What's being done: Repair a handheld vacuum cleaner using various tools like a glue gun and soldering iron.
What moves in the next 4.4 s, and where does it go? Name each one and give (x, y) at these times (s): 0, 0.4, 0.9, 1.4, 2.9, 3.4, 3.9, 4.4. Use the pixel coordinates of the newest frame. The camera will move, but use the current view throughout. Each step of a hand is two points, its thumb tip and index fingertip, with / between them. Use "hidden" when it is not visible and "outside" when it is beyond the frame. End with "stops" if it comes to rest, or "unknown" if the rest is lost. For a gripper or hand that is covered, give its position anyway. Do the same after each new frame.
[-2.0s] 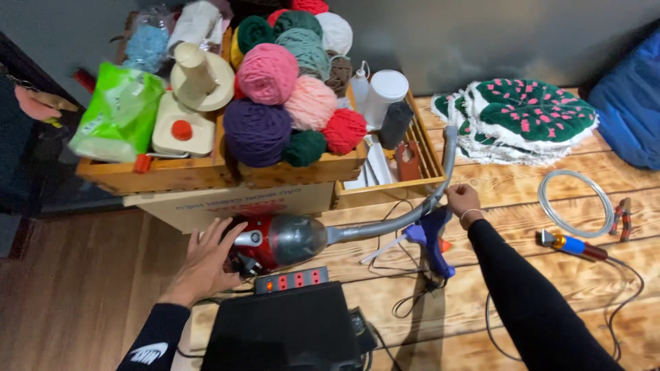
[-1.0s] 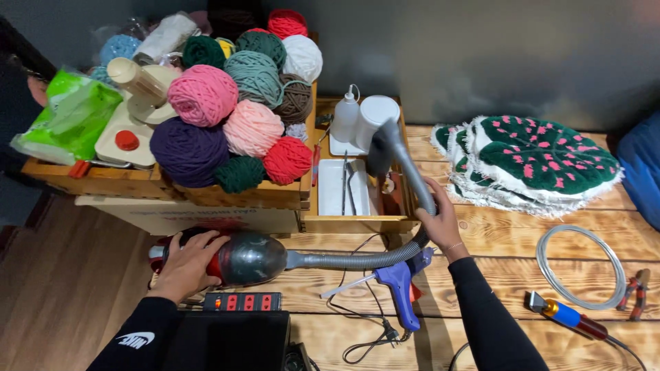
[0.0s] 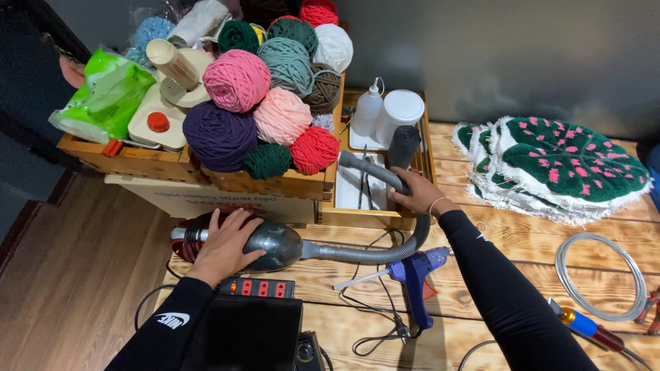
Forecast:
red handheld vacuum cleaner with grey hose: (251, 244) (251, 242) (244, 244) (241, 242) (240, 251) (241, 253) (237, 251) (241, 248)
blue glue gun: (415, 275) (415, 275) (415, 275) (415, 275) (471, 267) (493, 275) (489, 259) (491, 265)
left hand: (261, 254)/(260, 218) (274, 247)/(273, 225) (310, 246)/(309, 218) (323, 244)/(326, 222) (342, 310)/(343, 294) (356, 308)/(359, 284) (326, 287)/(329, 265) (267, 267)/(263, 224)
right hand: (390, 195)/(391, 168) (416, 202)/(405, 182) (400, 234)/(383, 214) (404, 247)/(402, 218) (474, 292)/(488, 259) (387, 322)/(388, 308) (475, 282)/(474, 270) (401, 248)/(389, 224)

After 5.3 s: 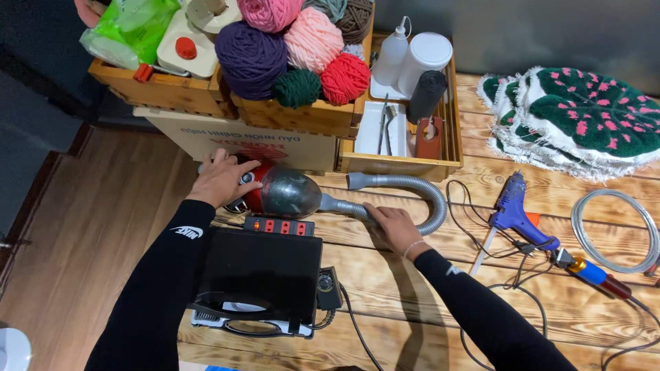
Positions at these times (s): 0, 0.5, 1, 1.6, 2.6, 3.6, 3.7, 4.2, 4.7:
red handheld vacuum cleaner with grey hose: (268, 190) (268, 195) (266, 195) (266, 195) (259, 201) stops
black plastic carrying case: (256, 276) (256, 276) (256, 276) (256, 276) (301, 296) (359, 284) (371, 291) stops
black power adapter with dial: (328, 289) (328, 289) (328, 289) (328, 289) (380, 283) (439, 329) (438, 329) (439, 319) (469, 309)
left hand: (260, 185)/(256, 163) (251, 197)/(241, 161) (248, 204)/(234, 167) (223, 193)/(202, 159) (247, 259)/(251, 248) (316, 234)/(319, 234) (325, 249)/(327, 248) (357, 309)/(335, 317) (468, 333)/(462, 323)
right hand: (375, 230)/(368, 202) (345, 216)/(341, 195) (333, 210)/(335, 200) (343, 232)/(339, 209) (370, 282)/(374, 267) (428, 329)/(414, 302) (427, 328)/(412, 300) (424, 304)/(418, 284) (479, 275)/(462, 274)

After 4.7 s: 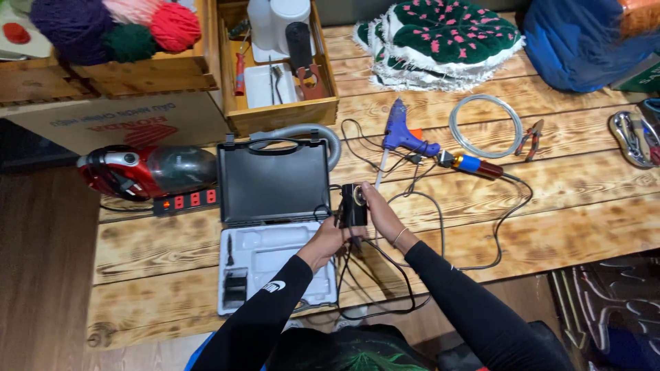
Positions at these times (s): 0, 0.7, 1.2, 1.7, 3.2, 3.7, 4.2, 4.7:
blue and red electric clipper: (469, 165) (458, 170) (421, 209) (293, 225) (275, 230) stops
black power adapter with dial: (354, 205) (233, 234) (219, 252) (210, 259) (216, 243) (211, 248) (269, 229) (406, 202)
black power cord: (433, 211) (433, 211) (433, 211) (433, 211) (433, 211) (433, 211) (388, 254) (381, 234)
left hand: (364, 228)/(361, 224) (248, 257)/(245, 251) (234, 272)/(236, 264) (233, 274)/(235, 271) (236, 254)/(231, 247) (235, 262)/(230, 261) (285, 251)/(280, 235) (374, 255)/(370, 225)
right hand: (371, 182)/(361, 188) (455, 184)/(470, 172) (414, 222)/(421, 206) (305, 234)/(294, 213) (304, 230)/(298, 221) (294, 238)/(282, 224) (303, 238)/(292, 233) (400, 202)/(400, 199)

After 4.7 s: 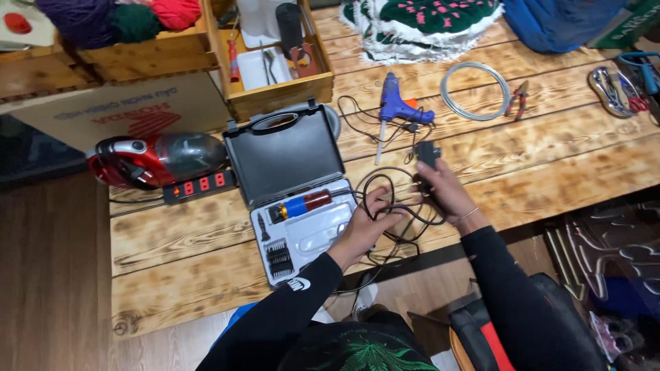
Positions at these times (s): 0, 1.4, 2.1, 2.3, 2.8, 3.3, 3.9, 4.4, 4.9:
black power adapter with dial: (427, 163) (474, 173) stops
black power cord: (392, 211) (389, 179) (390, 205) (393, 197) (393, 165) (414, 143) (400, 144) (399, 161) (336, 198)
left hand: (400, 216)/(392, 191) (380, 86)/(394, 91) (381, 179)/(377, 183) (414, 145)/(411, 142) (406, 151)/(401, 167) (335, 193)/(334, 206) (285, 199)/(282, 215) (229, 214)/(235, 224) (307, 202)/(300, 204)
right hand: (419, 166)/(417, 165) (413, 171)/(410, 163) (610, 62)/(620, 57) (514, 90)/(535, 55) (469, 99)/(472, 105) (561, 58)/(564, 77) (573, 57)/(557, 61) unknown

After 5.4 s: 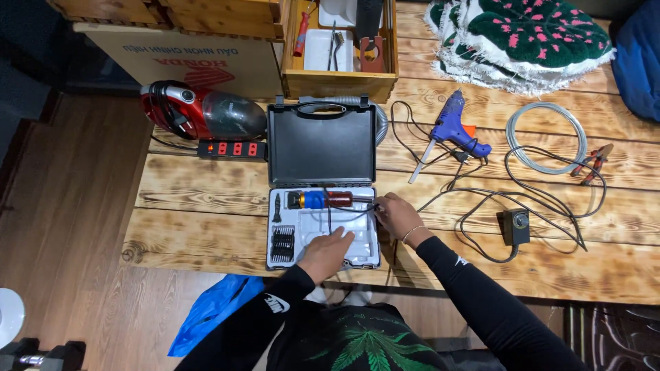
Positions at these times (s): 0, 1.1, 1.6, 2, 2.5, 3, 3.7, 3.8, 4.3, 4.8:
black power cord: (356, 211) (333, 228) (350, 220) (347, 217) (320, 235) (339, 228) (337, 230) (339, 231) (343, 226) (352, 230)
left hand: (338, 256)/(349, 234) (322, 193)/(336, 208) (334, 220)/(336, 217) (320, 215)/(326, 210) (312, 203)/(314, 221) (308, 229)/(310, 250) (315, 230)/(317, 224) (313, 227)/(318, 226) (312, 234)/(322, 223) (314, 233)/(325, 224)
right hand: (377, 215)/(375, 203) (325, 254)/(330, 249) (369, 222)/(385, 220) (372, 214)/(375, 205) (314, 269)/(315, 268) (373, 230)/(373, 205) (370, 232)/(367, 228) (369, 232)/(369, 228) (366, 228)/(367, 223) (387, 233)/(385, 224)

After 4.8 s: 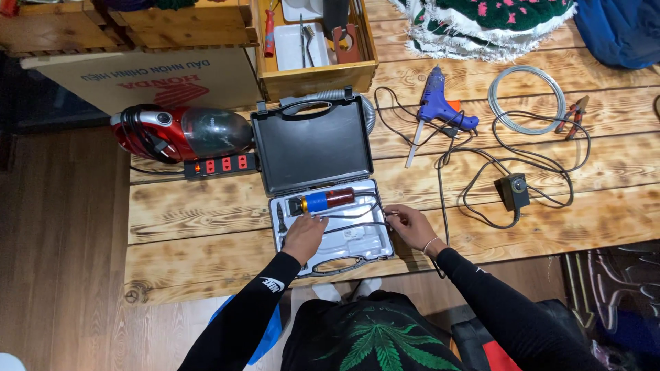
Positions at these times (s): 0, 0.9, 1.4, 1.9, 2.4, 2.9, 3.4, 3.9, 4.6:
black power cord: (353, 222) (361, 214) (361, 216) (354, 222) (346, 222) (343, 222) (342, 221) (348, 220) (369, 215)
left hand: (315, 231)/(324, 220) (361, 238)/(356, 215) (366, 239)/(357, 221) (345, 220)/(336, 205) (321, 230)/(323, 219) (311, 235)/(306, 234) (308, 232)/(308, 235) (320, 232)/(323, 232) (363, 244)/(356, 222)
right hand: (388, 219)/(384, 210) (383, 212)/(378, 199) (381, 216)/(372, 207) (377, 212)/(363, 198) (374, 215)/(366, 205) (375, 215)/(371, 210) (367, 224)/(366, 209) (368, 219)/(366, 210) (408, 193)/(408, 198)

